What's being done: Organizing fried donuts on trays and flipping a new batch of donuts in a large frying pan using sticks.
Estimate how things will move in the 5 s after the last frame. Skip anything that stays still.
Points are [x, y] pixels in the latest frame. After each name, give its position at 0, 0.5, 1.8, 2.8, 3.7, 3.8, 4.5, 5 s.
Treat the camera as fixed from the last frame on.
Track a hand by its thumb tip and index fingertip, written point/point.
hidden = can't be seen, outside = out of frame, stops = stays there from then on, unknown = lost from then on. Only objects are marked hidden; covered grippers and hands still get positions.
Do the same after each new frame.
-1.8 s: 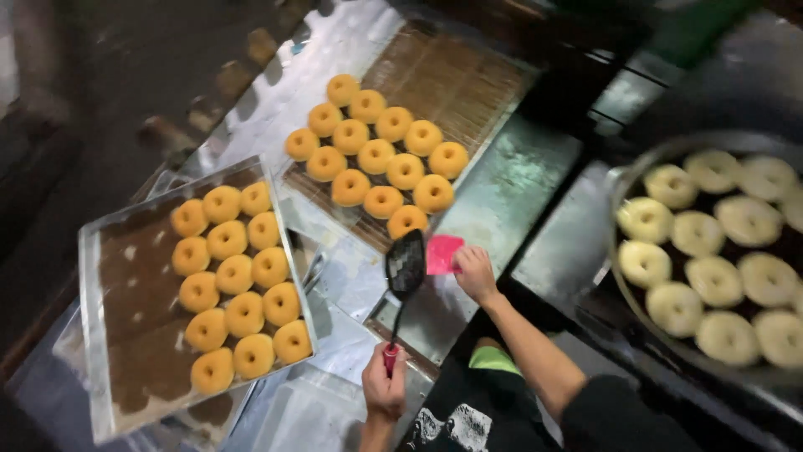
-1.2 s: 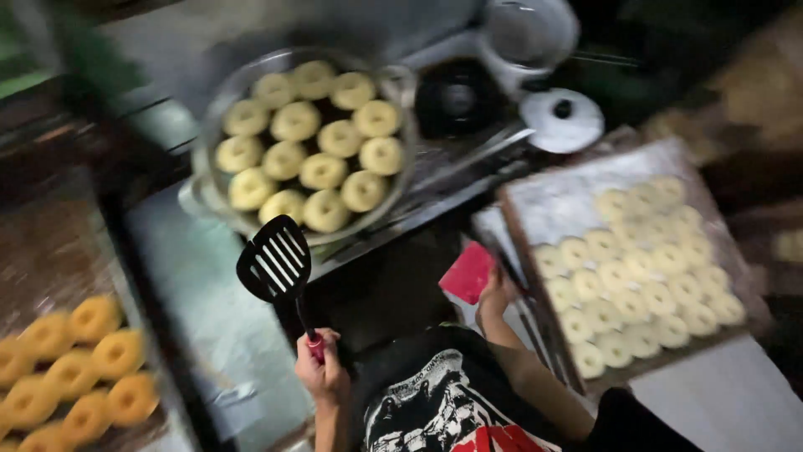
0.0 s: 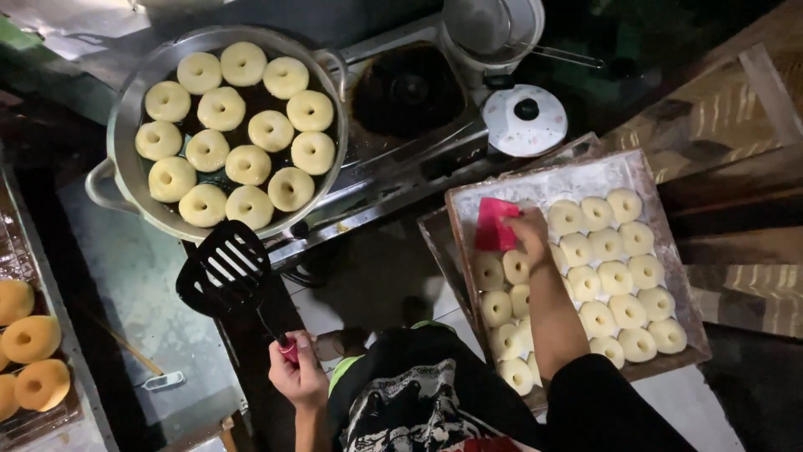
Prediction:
black slotted spatula with red handle: [238, 286] [236, 286] outside [73, 353] [128, 252] [136, 224] [140, 205] [151, 203]
pink plastic dough scraper: [497, 223] [501, 205] hidden [497, 219] stops
long wooden stick: [128, 348] [128, 348] [94, 382] [181, 320] [332, 279] [351, 242] [293, 306] [247, 282]
left hand: [298, 339]/[305, 339] [297, 337]/[305, 338] outside [151, 403]/[143, 393] [191, 327]/[188, 306] [191, 307]/[178, 293] [144, 287]/[152, 277] [149, 288]/[157, 284]
right hand: [502, 222]/[504, 217] [499, 228]/[492, 216] [142, 365]/[160, 358] [280, 342]/[278, 335] [498, 338]/[517, 307] [485, 252]/[473, 236] [386, 279]/[385, 273] [331, 270]/[330, 261]

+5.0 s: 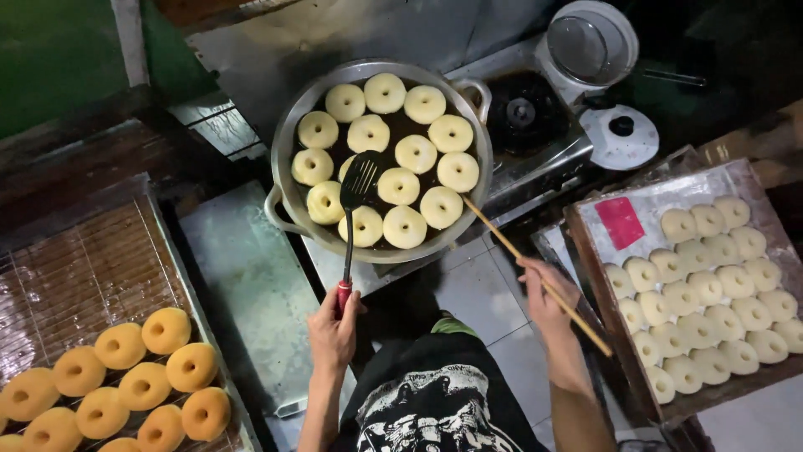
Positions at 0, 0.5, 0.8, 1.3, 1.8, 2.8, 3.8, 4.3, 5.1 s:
long wooden stick: [537, 275] [532, 273] [535, 280] [558, 333] [515, 308] [530, 296] [524, 258] [524, 252] [532, 251]
ring donut: [440, 207] [440, 207] [440, 207] [440, 207] [445, 186] [446, 197] stops
ring donut: [458, 172] [454, 160] [453, 166] [453, 166] [453, 166] [453, 166] [455, 142] [453, 156] [450, 166]
right hand: [530, 270]/[526, 262] [533, 278]/[529, 267] [533, 280]/[530, 270] [546, 321]/[543, 316] [512, 312]/[510, 303] [521, 293]/[520, 285] [520, 261]/[522, 250] [516, 250]/[515, 242] [526, 250]/[525, 239]

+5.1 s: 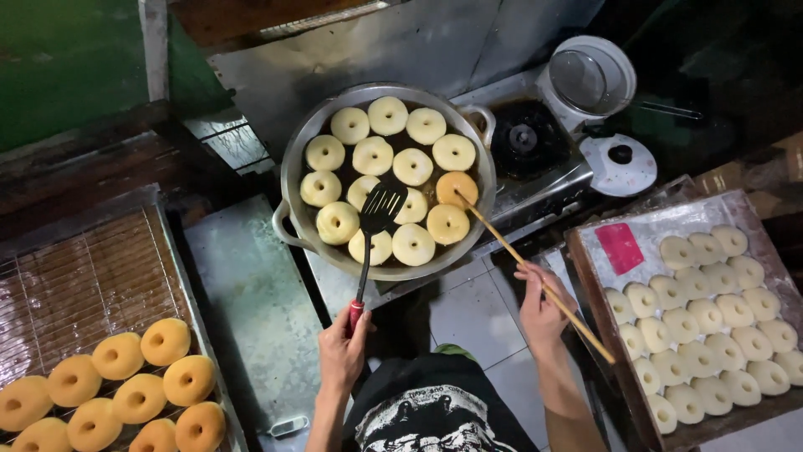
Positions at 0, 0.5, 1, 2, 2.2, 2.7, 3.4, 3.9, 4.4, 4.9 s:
black slotted spatula with red handle: [370, 234] [375, 233] [369, 236] [365, 235] [365, 233] [362, 237] [358, 237] [356, 241] [343, 238] [338, 241]
long wooden stick: [534, 276] [518, 256] [494, 239] [508, 229] [498, 224] [482, 197] [475, 184] [474, 197] [458, 180] [440, 165]
left hand: [367, 317]/[365, 303] [369, 316]/[367, 303] [367, 317]/[366, 305] [364, 315]/[362, 304] [364, 317]/[362, 304] [361, 320]/[356, 305] [357, 322]/[355, 309] [357, 323]/[353, 308] [349, 321]/[350, 317] [346, 323]/[343, 310]
right hand: [529, 275]/[528, 264] [510, 255]/[509, 246] [485, 242]/[487, 233] [507, 229]/[502, 220] [492, 221]/[488, 214] [482, 204]/[481, 196] [472, 186]/[470, 179] [473, 194]/[468, 189] [459, 184]/[453, 173] [439, 172]/[435, 164]

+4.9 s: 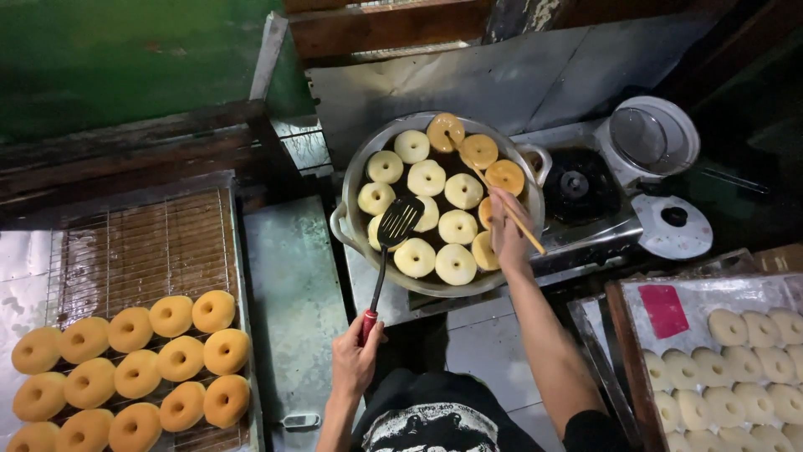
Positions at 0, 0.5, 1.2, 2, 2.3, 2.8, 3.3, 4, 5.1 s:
black slotted spatula with red handle: [386, 247] [388, 247] [375, 246] [371, 249] [349, 249] [350, 247] [342, 249] [352, 249] [349, 252]
long wooden stick: [496, 193] [505, 205] [503, 198] [479, 194] [499, 232] [467, 231] [453, 224] [479, 245] [480, 252]
left hand: [380, 326]/[379, 314] [381, 325]/[379, 313] [373, 326]/[372, 315] [370, 328]/[369, 316] [360, 325]/[360, 315] stops
right hand: [494, 199]/[491, 191] [510, 207]/[501, 200] [509, 194]/[496, 192] [483, 198]/[475, 192] [502, 230]/[491, 225] [467, 231]/[459, 224] [457, 228]/[449, 219] [483, 241]/[474, 243] [494, 253]/[482, 248]

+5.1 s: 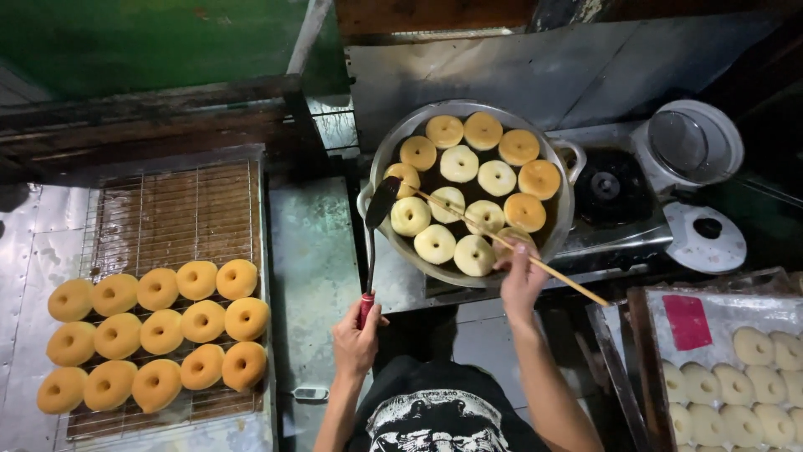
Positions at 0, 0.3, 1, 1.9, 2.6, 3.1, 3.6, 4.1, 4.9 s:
black slotted spatula with red handle: [373, 232] [379, 229] [385, 232] [371, 230] [381, 227] [397, 228] [384, 263] [421, 234] [417, 232]
long wooden stick: [504, 244] [552, 272] [535, 264] [520, 264] [591, 263] [570, 228] [566, 221] [573, 216] [645, 220]
left hand: [376, 307]/[376, 295] [380, 305]/[379, 291] [385, 306]/[384, 293] [375, 305]/[375, 293] [391, 300]/[390, 291] [423, 301]/[419, 292] [431, 325]/[421, 316] [451, 301]/[443, 297] [443, 299]/[437, 296]
right hand: [519, 246]/[507, 240] [567, 270]/[548, 267] [544, 260]/[527, 258] [529, 259]/[511, 257] [604, 253]/[579, 256] [578, 216]/[556, 226] [572, 208]/[557, 222] [576, 204]/[560, 217] [653, 205]/[629, 220]

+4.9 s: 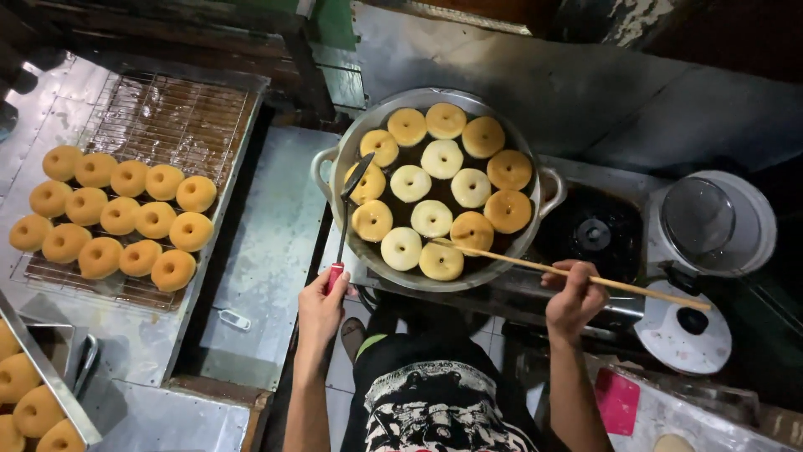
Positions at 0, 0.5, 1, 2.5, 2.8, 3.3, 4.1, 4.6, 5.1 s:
black slotted spatula with red handle: [346, 203] [345, 210] [334, 219] [332, 204] [336, 198] [315, 196] [310, 204] [303, 206] [313, 209]
long wooden stick: [568, 274] [560, 251] [544, 243] [542, 283] [505, 304] [442, 290] [454, 270] [449, 267] [453, 291]
ring donut: [470, 187] [470, 187] [470, 187] [470, 187] [470, 187] [456, 176] [434, 182] stops
ring donut: [442, 158] [442, 158] [442, 158] [442, 158] [442, 158] [442, 158] [442, 158] [419, 148] [410, 154]
left hand: [345, 275]/[345, 271] [345, 284]/[347, 278] [339, 296]/[340, 287] [304, 280]/[306, 295] [302, 272]/[308, 278] [279, 273]/[290, 274] [273, 278]/[283, 284] [268, 280]/[282, 273] [277, 282]/[288, 284]
right hand: [581, 261]/[555, 268] [559, 237]/[537, 249] [571, 232]/[545, 240] [550, 275]/[533, 269] [494, 283]/[488, 275] [436, 288]/[442, 281] [453, 272]/[457, 260] [452, 274]/[453, 260] [453, 292]/[458, 277]

